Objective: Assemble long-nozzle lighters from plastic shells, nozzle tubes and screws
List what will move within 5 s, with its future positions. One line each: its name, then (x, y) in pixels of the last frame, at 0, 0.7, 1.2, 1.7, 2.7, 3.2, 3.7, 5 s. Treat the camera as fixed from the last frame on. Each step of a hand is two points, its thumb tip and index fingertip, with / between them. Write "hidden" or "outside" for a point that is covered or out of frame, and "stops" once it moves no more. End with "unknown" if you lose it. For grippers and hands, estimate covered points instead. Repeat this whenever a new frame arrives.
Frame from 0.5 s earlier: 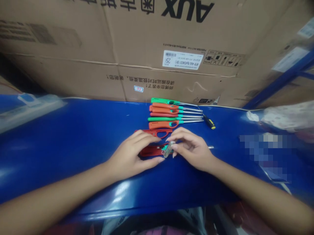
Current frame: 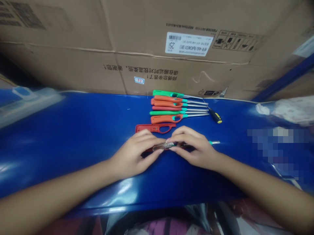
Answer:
clear lighter fuel tank: (163, 146) (158, 142) (156, 138) (155, 142) stops
left hand: (160, 152)/(167, 144) (156, 147)/(162, 142) (155, 142)/(161, 137) (157, 147)/(160, 144) (157, 147)/(162, 140) stops
right hand: (173, 149)/(167, 144) (167, 146)/(165, 140) (168, 147)/(170, 148) (170, 148)/(168, 145) (171, 144)/(174, 146) stops

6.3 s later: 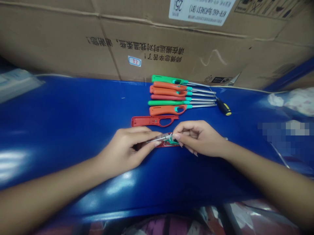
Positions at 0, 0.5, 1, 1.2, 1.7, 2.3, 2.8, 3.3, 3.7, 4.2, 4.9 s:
left hand: (158, 143)/(166, 137) (160, 145)/(166, 138) (160, 145)/(167, 138) (160, 144)/(168, 139) (160, 143)/(166, 138) (163, 142)/(167, 135) (154, 147)/(163, 143) (152, 148)/(158, 143) (152, 147)/(156, 143) stops
right hand: (171, 137)/(174, 140) (171, 134)/(175, 139) (170, 136)/(174, 139) (171, 135)/(173, 139) (170, 137)/(173, 139) (170, 137)/(172, 136) (173, 132)/(174, 135) (174, 135)/(174, 138) (171, 150)/(163, 140) (175, 141)/(166, 136) (177, 159)/(161, 144)

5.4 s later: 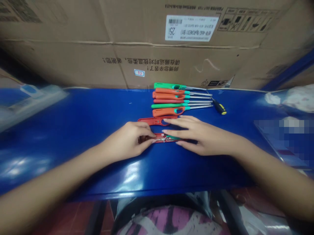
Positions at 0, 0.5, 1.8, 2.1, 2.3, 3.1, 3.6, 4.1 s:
left hand: (155, 140)/(158, 140) (161, 149)/(173, 140) (158, 143)/(168, 138) (157, 143)/(166, 139) (158, 143)/(168, 139) (157, 139)/(161, 137) (158, 139)/(161, 137) (157, 138)/(159, 135)
right hand: (180, 143)/(165, 135) (179, 140)/(178, 141) (181, 136)/(180, 139) (183, 137)/(182, 138) (182, 136)/(181, 139) (181, 136)/(179, 136) (177, 149)/(164, 137) (177, 140)/(165, 128)

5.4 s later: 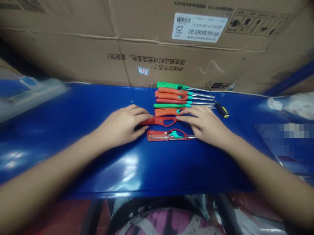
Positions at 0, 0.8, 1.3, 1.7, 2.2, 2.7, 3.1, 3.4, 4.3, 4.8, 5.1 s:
red plastic shell cover: (158, 121) (170, 120) (171, 129) (172, 132) (172, 133) (170, 135) (170, 135) (170, 136) (167, 131) (167, 131) (166, 134)
left hand: (147, 126)/(152, 120) (157, 120)/(159, 117) (162, 135)/(162, 126) (160, 138)/(164, 128) (159, 140)/(162, 131) (157, 141)/(161, 133) (155, 140)/(158, 135) (156, 142)/(158, 135) (158, 138)/(160, 134) (163, 128)/(158, 141) (163, 140)/(165, 131)
right hand: (190, 121)/(177, 119) (185, 127)/(180, 107) (182, 138)/(179, 126) (182, 137)/(179, 127) (181, 139)/(175, 129) (180, 141)/(176, 131) (179, 142)/(176, 132) (177, 143)/(174, 132) (180, 135)/(177, 130) (177, 137)/(171, 124) (180, 136)/(173, 128)

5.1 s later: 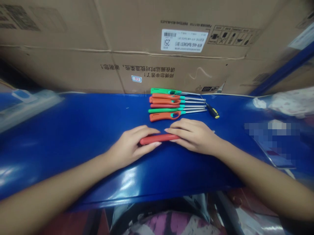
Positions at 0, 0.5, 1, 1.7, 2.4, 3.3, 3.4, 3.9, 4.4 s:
red lighter body with nozzle tube: (160, 138) (160, 141) (159, 134) (159, 136) (157, 131) (158, 133) (157, 135) stops
red plastic shell cover: (160, 138) (160, 140) (159, 134) (159, 135) (157, 130) (158, 133) (157, 134) stops
green nozzle collar: hidden hidden hidden hidden (193, 124) (179, 130) (177, 131) stops
left hand: (158, 144)/(160, 135) (157, 147)/(163, 139) (154, 142)/(157, 134) (154, 143)/(158, 134) (152, 138)/(155, 131) (153, 139)/(156, 132) (154, 141)/(156, 134) (155, 143)/(157, 135) (157, 144)/(157, 139)
right hand: (174, 140)/(167, 132) (172, 143)/(168, 136) (180, 131)/(180, 132) (179, 136)/(173, 132) (184, 130)/(179, 119) (179, 132)/(179, 130) (177, 135)/(176, 131) (178, 135)/(174, 130) (179, 136)/(176, 132)

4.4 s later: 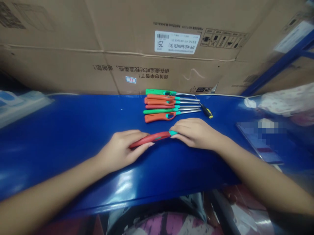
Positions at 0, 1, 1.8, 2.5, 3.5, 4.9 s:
red lighter body with nozzle tube: (152, 138) (153, 141) (156, 134) (155, 134) (157, 137) (159, 138)
red plastic shell cover: (152, 138) (153, 140) (156, 133) (155, 134) (157, 136) (159, 138)
green nozzle collar: (173, 133) (172, 136) (177, 130) (177, 129) (180, 132) (180, 134)
black and yellow screwdriver: (207, 111) (207, 111) (207, 111) hidden (219, 93) (207, 105)
left hand: (151, 146)/(152, 140) (151, 148)/(152, 142) (145, 138)/(148, 130) (146, 140)/(147, 133) (146, 141)/(149, 134) (125, 110)/(121, 111)
right hand: (173, 137)/(171, 133) (172, 139)/(171, 138) (179, 133)/(180, 131) (189, 113)/(190, 108) (212, 95)/(211, 94) (205, 96)/(205, 103)

